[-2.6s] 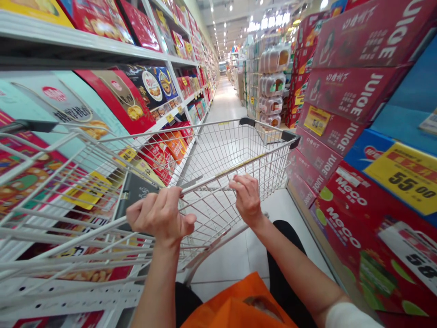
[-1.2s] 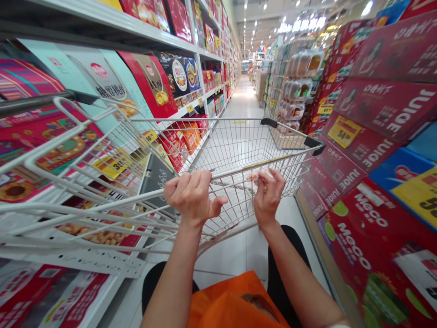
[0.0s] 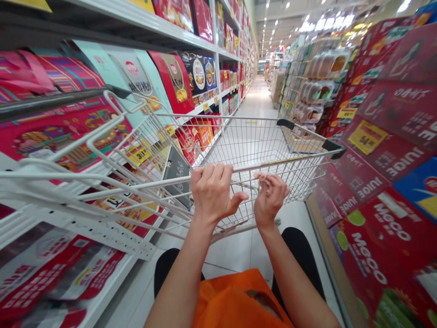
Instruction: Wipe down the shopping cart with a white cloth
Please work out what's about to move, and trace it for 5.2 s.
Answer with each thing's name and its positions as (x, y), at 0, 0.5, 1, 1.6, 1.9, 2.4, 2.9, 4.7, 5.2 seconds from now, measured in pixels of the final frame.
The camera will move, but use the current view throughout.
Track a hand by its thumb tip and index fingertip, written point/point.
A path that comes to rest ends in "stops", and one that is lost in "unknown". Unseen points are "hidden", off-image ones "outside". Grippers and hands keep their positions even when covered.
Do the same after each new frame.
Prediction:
white wire shopping cart: (225, 175) (221, 178) (221, 178) (219, 178) (219, 177) (214, 179) (211, 183) stops
crumpled white cloth: (264, 182) (247, 199) (239, 204) (219, 201) (230, 199) (176, 216) (161, 220) (117, 209) (138, 230)
left hand: (252, 195)/(234, 178) (244, 201)/(239, 183) (229, 221)/(234, 221) (109, 210)/(96, 202) (113, 212)/(95, 201) (111, 220)/(109, 201) (116, 223)/(124, 202) (179, 220)/(164, 207) unknown
right hand: (262, 184)/(260, 178) (248, 203)/(252, 194) (237, 208)/(240, 196) (220, 203)/(214, 192) (230, 200)/(226, 191) (185, 226)/(174, 215) (164, 228)/(147, 219) (110, 243)/(69, 239) (132, 247)/(115, 243)

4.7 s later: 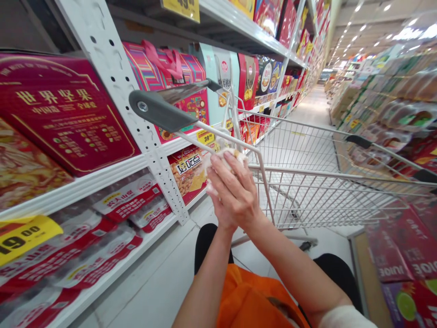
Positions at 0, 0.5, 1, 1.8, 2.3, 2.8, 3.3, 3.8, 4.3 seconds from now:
white wire shopping cart: (287, 173) (287, 174) (288, 175) (288, 173) (288, 173) (290, 172) (291, 171) (295, 169) (298, 169)
crumpled white cloth: (224, 166) (226, 187) (244, 195) (234, 195) (237, 196) (248, 192) (250, 192) (253, 194) (272, 200)
right hand: (211, 188)/(200, 173) (217, 198)/(215, 189) (239, 205)/(235, 197) (224, 206)/(221, 198) (228, 206)/(224, 200) (239, 206)/(238, 197) (240, 204)/(243, 193) (245, 207)/(245, 197) (268, 207)/(263, 197)

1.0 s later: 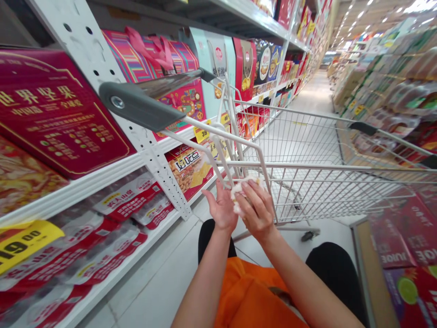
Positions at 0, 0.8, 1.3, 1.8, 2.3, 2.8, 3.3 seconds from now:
white wire shopping cart: (288, 169) (289, 167) (289, 167) (292, 167) (295, 165) (302, 162) (307, 161)
crumpled white cloth: (242, 192) (232, 193) (236, 193) (247, 188) (249, 188) (253, 190) (272, 195)
left hand: (203, 186)/(229, 172) (212, 136)/(234, 152) (209, 135)/(235, 148) (210, 135)/(238, 149) (214, 135)/(240, 144) (220, 133)/(244, 147) (226, 133)/(238, 145)
right hand: (238, 203)/(233, 195) (223, 204)/(219, 196) (227, 204)/(222, 198) (238, 203)/(237, 194) (239, 201)/(241, 190) (245, 204)/(244, 194) (268, 203)/(263, 193)

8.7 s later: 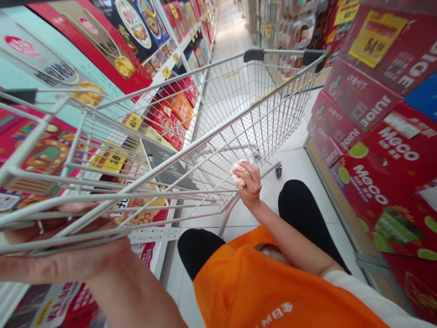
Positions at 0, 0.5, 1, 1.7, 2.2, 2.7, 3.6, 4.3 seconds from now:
white wire shopping cart: hidden hidden hidden (195, 159) (196, 161) (195, 161) hidden (202, 151)
crumpled white cloth: (240, 174) (233, 181) (197, 198) (189, 198) (185, 211) (178, 221) (210, 209) (216, 206)
right hand: (234, 179)/(230, 176) (233, 184)/(227, 180) (199, 210)/(189, 208) (188, 215)/(176, 215) (191, 220)/(175, 222) (180, 229)/(166, 234) (211, 224)/(205, 221) (215, 216)/(211, 214)

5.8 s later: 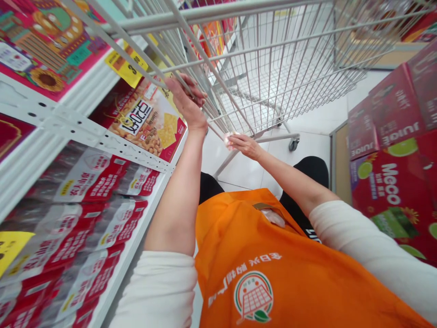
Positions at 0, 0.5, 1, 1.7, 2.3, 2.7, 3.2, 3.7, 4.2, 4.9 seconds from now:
white wire shopping cart: hidden (249, 58) (255, 61) (260, 53) (253, 44) (248, 41) (249, 46) (249, 49) (247, 51) (247, 62)
crumpled white cloth: (231, 140) (235, 142) (236, 142) (244, 116) (237, 97) (244, 104) (247, 110) (246, 115) (245, 115) (276, 83)
right hand: (231, 145)/(226, 143) (236, 147)/(230, 142) (239, 147)/(233, 141) (248, 127)/(239, 118) (238, 111)/(230, 99) (244, 112)/(237, 104) (245, 117)/(239, 110) (248, 120)/(241, 116) (248, 119)/(242, 114) (264, 105)/(259, 98)

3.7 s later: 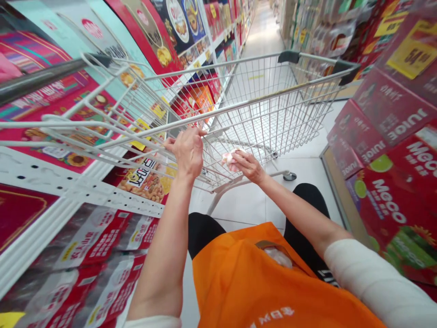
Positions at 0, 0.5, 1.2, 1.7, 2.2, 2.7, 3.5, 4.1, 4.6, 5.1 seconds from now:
white wire shopping cart: (222, 118) (221, 120) (224, 124) (224, 123) (223, 121) (226, 120) (234, 115) (236, 118) (234, 120) (229, 123)
crumpled white cloth: (231, 159) (230, 160) (248, 133) (252, 135) (280, 132) (288, 131) (326, 108) (340, 108) (342, 120) (314, 134)
left hand: (197, 135)/(209, 138) (180, 139)/(199, 142) (242, 138)/(243, 126) (244, 127)/(245, 126) (282, 127)/(279, 112) (289, 123)/(282, 113) (304, 122)/(300, 108) (304, 125)/(299, 111) (300, 129)/(296, 114) (225, 157)/(218, 153)
right hand: (233, 163)/(228, 160) (233, 162)/(228, 159) (243, 150)/(239, 146) (257, 145)/(251, 142) (281, 138)/(274, 136) (293, 135)/(285, 133) (330, 116)/(322, 111) (341, 114)/(337, 101) (349, 119)/(339, 115) (318, 134)/(315, 126)

